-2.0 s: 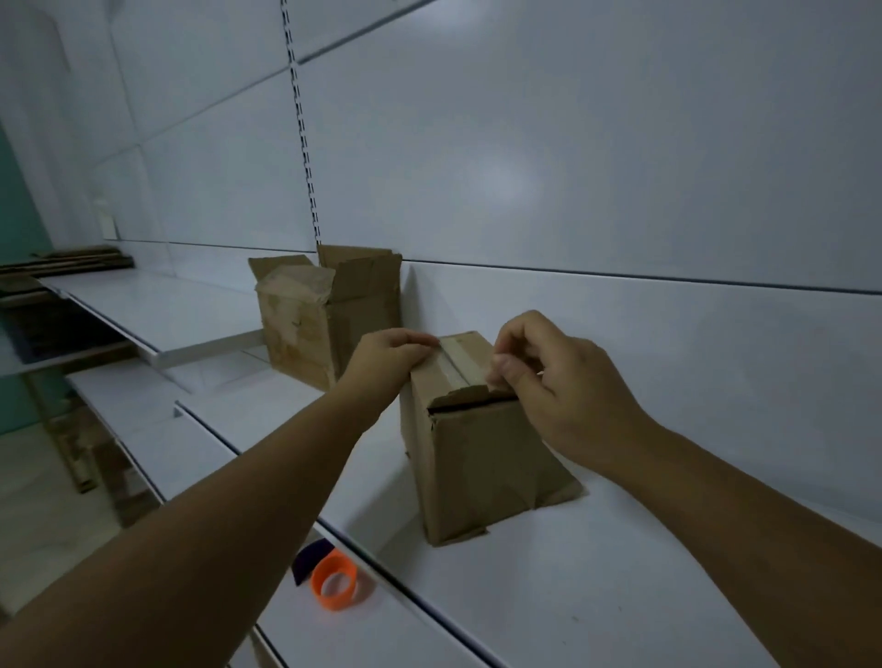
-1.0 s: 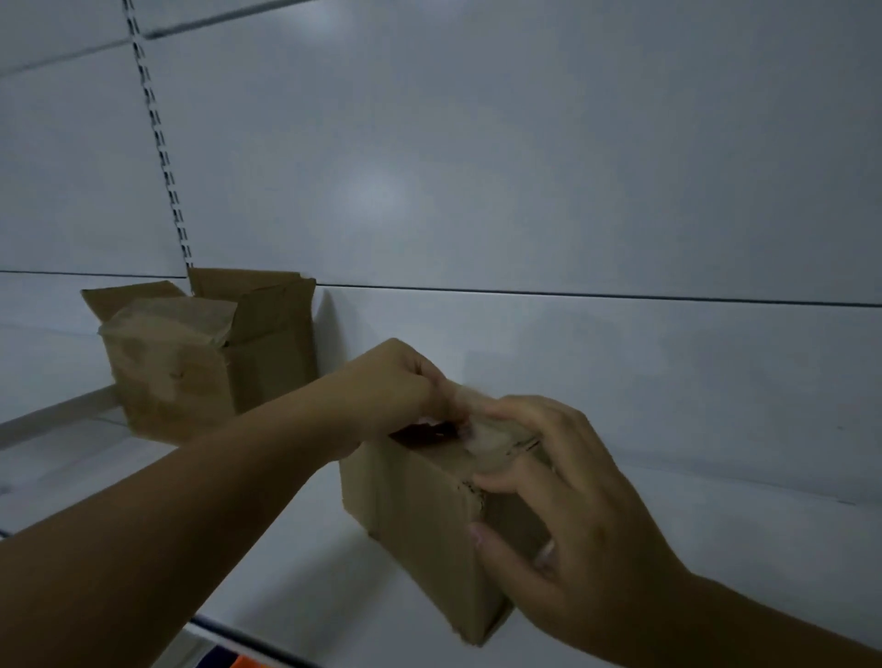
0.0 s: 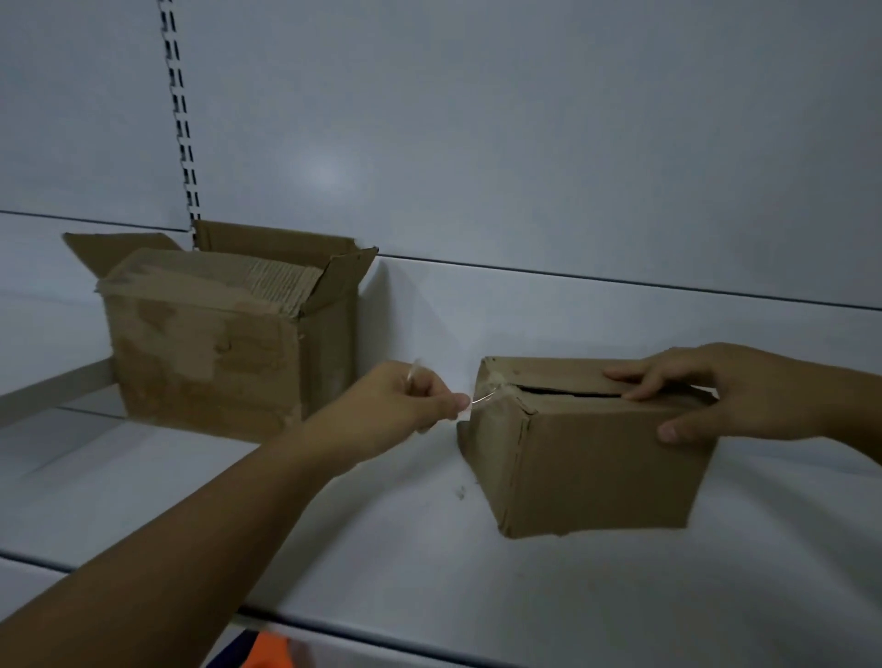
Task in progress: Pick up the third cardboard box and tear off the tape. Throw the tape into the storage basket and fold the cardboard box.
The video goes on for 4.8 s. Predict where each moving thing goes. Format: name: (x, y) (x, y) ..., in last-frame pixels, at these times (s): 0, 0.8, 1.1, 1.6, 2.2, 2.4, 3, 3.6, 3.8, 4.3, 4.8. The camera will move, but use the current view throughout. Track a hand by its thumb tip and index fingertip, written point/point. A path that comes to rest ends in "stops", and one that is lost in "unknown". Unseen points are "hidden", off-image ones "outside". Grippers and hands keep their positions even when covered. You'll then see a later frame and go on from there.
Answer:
small plain cardboard box: (586, 443) (581, 445) (580, 435) (580, 435) (580, 435) (580, 435) (580, 435) (573, 449) (575, 445) (823, 464) (757, 551)
clear tape strip: (469, 404) (424, 303) (719, 316) outside outside hidden hidden hidden hidden hidden hidden
left hand: (472, 390)/(458, 419) (404, 270)/(432, 266) (709, 235)/(731, 286) outside outside outside outside (590, 351)/(564, 364) (589, 283)/(564, 324) (753, 518)/(686, 380) outside/(861, 649)
right hand: (650, 436)/(617, 404) (618, 385)/(588, 351) (715, 333)/(715, 299) outside outside outside outside (676, 417)/(637, 383) (692, 464)/(642, 394) (802, 284)/(797, 294) (651, 387)/(652, 400)

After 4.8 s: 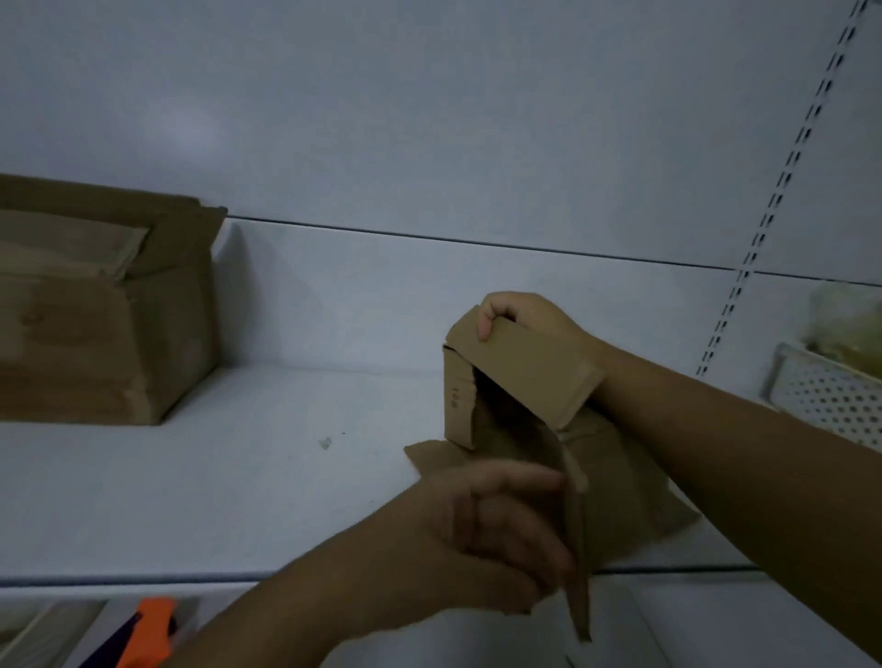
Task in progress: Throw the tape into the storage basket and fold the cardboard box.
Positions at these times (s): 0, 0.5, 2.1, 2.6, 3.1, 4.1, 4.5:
small plain cardboard box: (558, 448) (542, 465) (464, 468) (465, 449) (513, 478) (503, 479) (499, 488)
left hand: (525, 588)/(579, 485) (447, 366)/(443, 337) (563, 367)/(546, 360) (559, 364)/(553, 344) (600, 363)/(603, 363) (608, 446)/(598, 411) (590, 415)/(605, 402)
right hand: (483, 328)/(480, 337) (486, 348)/(461, 286) (565, 362)/(571, 366) (587, 349)/(585, 363) (584, 361)/(578, 361) (570, 383)/(563, 377) (557, 403)/(572, 405)

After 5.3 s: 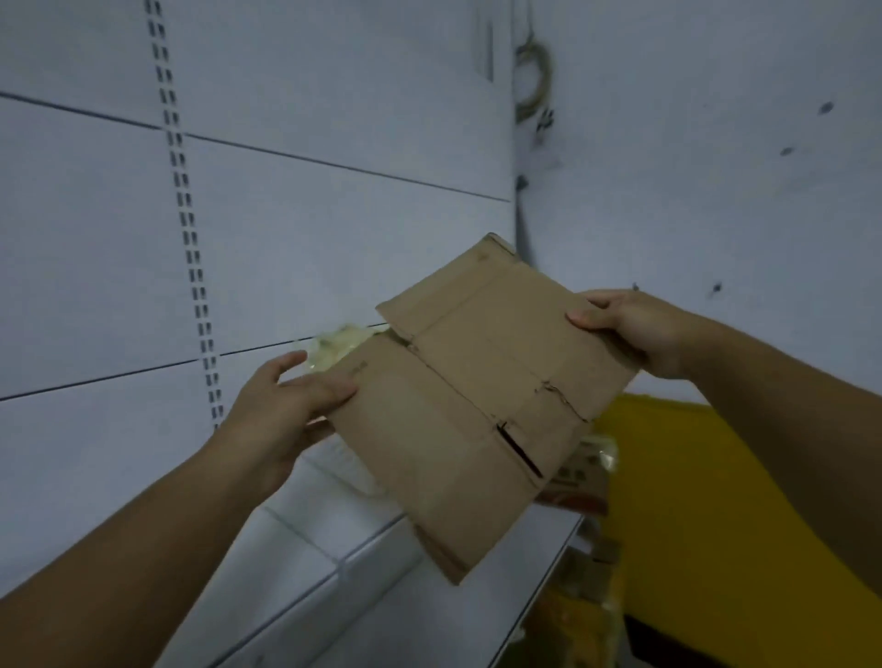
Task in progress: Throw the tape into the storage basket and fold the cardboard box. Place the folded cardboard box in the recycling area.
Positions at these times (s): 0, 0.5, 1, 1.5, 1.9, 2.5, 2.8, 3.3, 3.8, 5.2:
small plain cardboard box: (475, 393) (625, 435) (593, 385) (578, 366) (522, 375) (516, 371) (520, 368) hidden hidden hidden
left hand: (355, 382)/(316, 352) (568, 424)/(555, 427) (554, 372)/(528, 378) (548, 355)/(538, 359) (511, 374)/(487, 362) (512, 375)/(489, 379) (511, 368)/(497, 379) outside unknown
right hand: (564, 312)/(551, 316) (686, 398)/(682, 417) (642, 362)/(646, 377) (609, 345)/(609, 346) (544, 351)/(544, 353) (535, 360)/(525, 356) (509, 346)/(498, 340) (419, 622)/(318, 593) unknown

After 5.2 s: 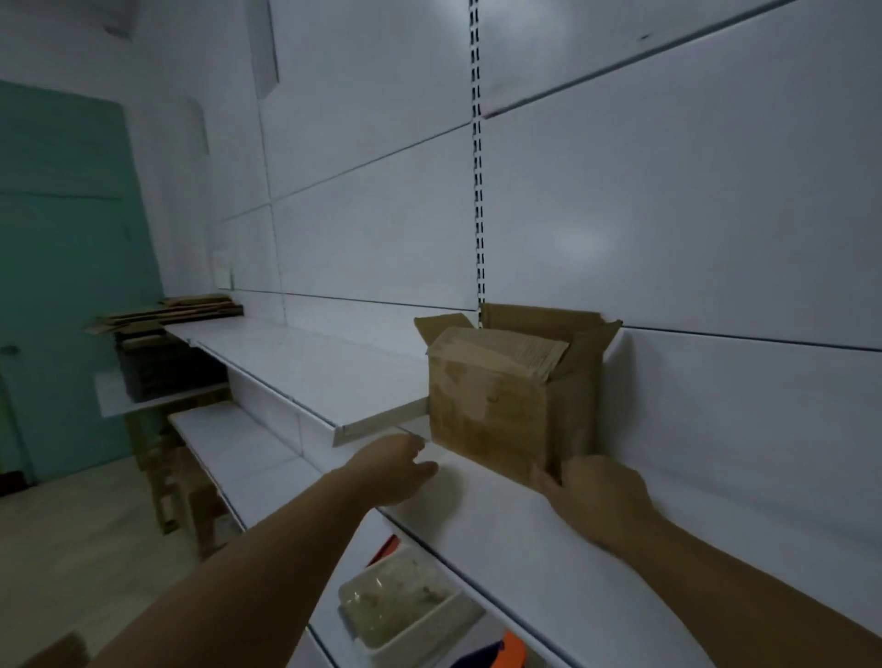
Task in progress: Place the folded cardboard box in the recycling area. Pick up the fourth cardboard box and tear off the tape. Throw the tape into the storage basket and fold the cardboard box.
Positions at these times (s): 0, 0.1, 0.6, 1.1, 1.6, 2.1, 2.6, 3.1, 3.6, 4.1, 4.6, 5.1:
larger stained cardboard box: (513, 397) (513, 397) (520, 402) (552, 344) (546, 486) (549, 502) (593, 521) (643, 528) stops
long clear tape strip: hidden hidden hidden (498, 416) (568, 402) (647, 451) (541, 284) (512, 346) (496, 250) outside hidden hidden
left hand: (433, 460)/(419, 448) (427, 447)/(421, 458) (441, 439)/(443, 425) (445, 364)/(432, 333) (506, 366)/(511, 377) (544, 389)/(541, 365) (570, 392)/(601, 338) (481, 332)/(492, 328) (462, 246)/(478, 239) outside unknown
right hand: (532, 462)/(572, 502) (531, 468)/(570, 497) (532, 476)/(571, 415) (582, 388)/(606, 406) (624, 470)/(621, 491) (728, 430)/(721, 438) (547, 224)/(542, 236) (553, 341)/(546, 365) (544, 277)/(560, 288) outside unknown

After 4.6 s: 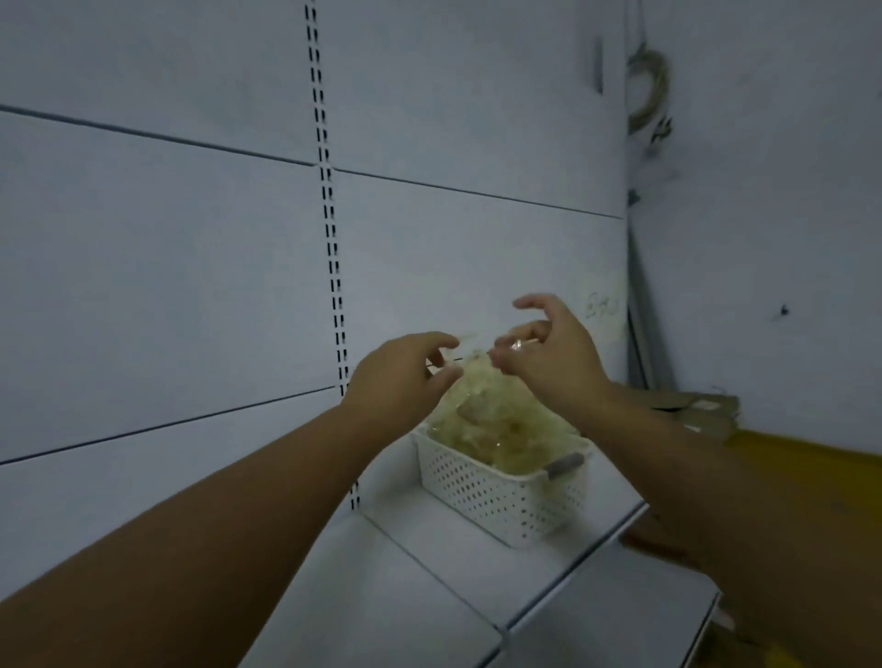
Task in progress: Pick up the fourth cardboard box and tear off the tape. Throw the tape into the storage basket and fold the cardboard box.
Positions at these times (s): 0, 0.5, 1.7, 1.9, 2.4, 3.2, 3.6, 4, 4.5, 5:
long clear tape strip: (478, 344) (489, 393) hidden hidden hidden hidden hidden hidden hidden hidden
left hand: (465, 361)/(463, 339) (480, 395)/(481, 395) (503, 407)/(485, 376) (508, 412)/(479, 363) (458, 347)/(451, 333) (28, 434)/(34, 404) unknown
right hand: (490, 350)/(504, 314) (508, 399)/(499, 390) (506, 377)/(518, 344) (525, 385)/(527, 348) (524, 470)/(513, 398) (111, 620)/(116, 510) unknown

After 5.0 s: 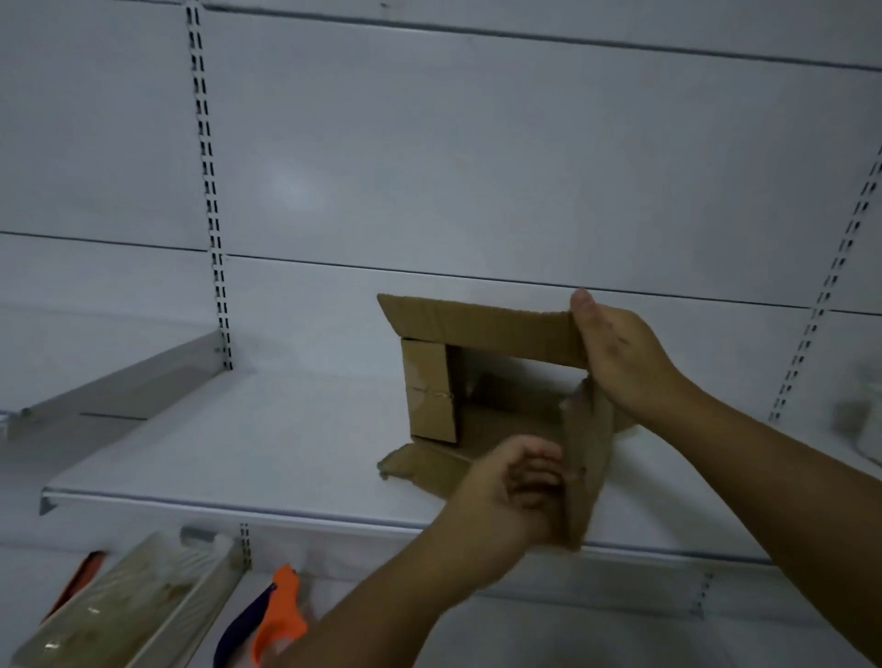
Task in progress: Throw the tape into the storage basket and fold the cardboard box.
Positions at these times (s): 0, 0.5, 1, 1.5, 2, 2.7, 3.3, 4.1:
larger stained cardboard box: (503, 413) (511, 423) (467, 455) (507, 461) (584, 443) outside outside outside
left hand: (557, 525)/(575, 463) (426, 380)/(413, 344) (307, 392)/(326, 376) (440, 419)/(402, 400) (495, 370)/(473, 384) outside outside outside
right hand: (580, 296)/(585, 349) (586, 316)/(573, 369) (459, 473)/(442, 463) (574, 457)/(643, 445) (726, 422)/(747, 426) unknown

